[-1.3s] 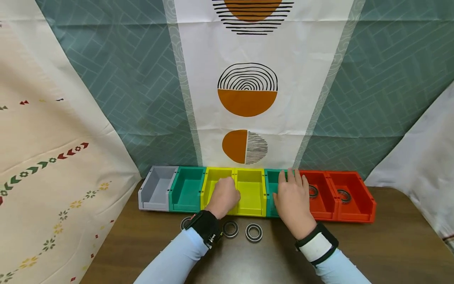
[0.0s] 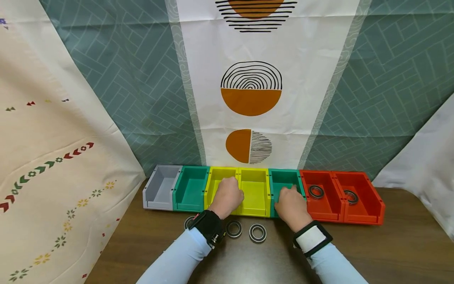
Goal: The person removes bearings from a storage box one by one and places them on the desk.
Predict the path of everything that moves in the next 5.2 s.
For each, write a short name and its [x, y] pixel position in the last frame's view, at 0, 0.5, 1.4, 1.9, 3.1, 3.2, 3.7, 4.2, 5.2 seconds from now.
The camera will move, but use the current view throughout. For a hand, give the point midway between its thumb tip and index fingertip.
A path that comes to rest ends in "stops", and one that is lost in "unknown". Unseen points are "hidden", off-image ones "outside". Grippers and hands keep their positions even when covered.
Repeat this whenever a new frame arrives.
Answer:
metal ring bearing: hidden hidden [278, 201] [280, 198] [283, 204] [283, 207] [281, 221] [280, 230] [279, 232]
right hand: [279, 199] [278, 200] [277, 201] [275, 199] [276, 203] [276, 207] [273, 223] [273, 232] [280, 210]

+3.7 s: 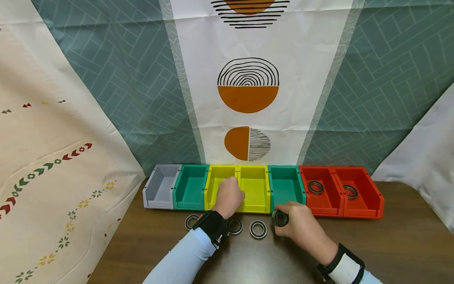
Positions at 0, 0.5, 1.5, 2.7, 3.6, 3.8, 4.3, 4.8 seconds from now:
metal ring bearing: [280, 218] [280, 226] stops
right hand: [273, 220] [273, 228] [279, 207] [309, 185] [309, 189] [310, 193] [314, 198] [314, 201]

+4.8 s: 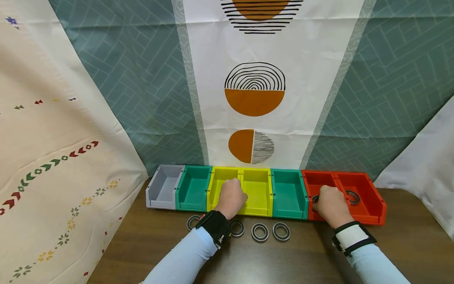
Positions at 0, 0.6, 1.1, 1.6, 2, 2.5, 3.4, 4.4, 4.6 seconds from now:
metal ring bearing: [318, 200] [322, 194] [323, 183] [319, 190] [312, 204] [308, 220] [304, 228] [303, 231] [304, 232]
right hand: [316, 205] [317, 199] [318, 182] [311, 190] [305, 204] [300, 219] [298, 229] [297, 233] [297, 234]

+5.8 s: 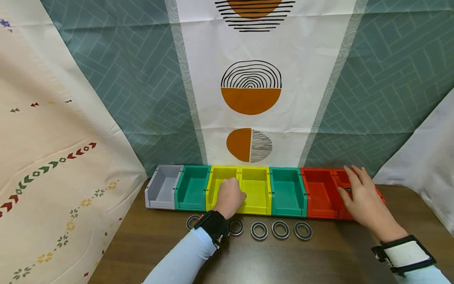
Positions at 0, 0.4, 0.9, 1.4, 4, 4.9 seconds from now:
metal ring bearing: [350, 192] [350, 192] [350, 192] [350, 195] [352, 195] [361, 182]
right hand: [342, 179] [353, 181] [349, 187] [348, 194] [348, 201] [354, 182]

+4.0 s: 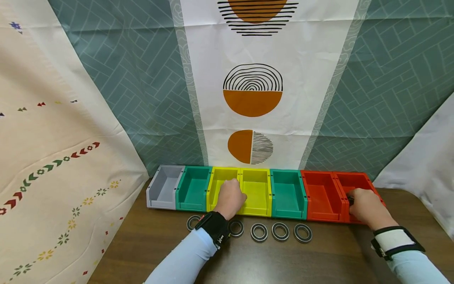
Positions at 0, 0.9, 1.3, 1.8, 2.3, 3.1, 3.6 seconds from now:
metal ring bearing: [352, 198] [360, 185] [354, 190] [343, 202] [335, 214] [330, 229] [329, 233]
right hand: [348, 204] [353, 184] [347, 190] [336, 201] [328, 214] [323, 232] [322, 236]

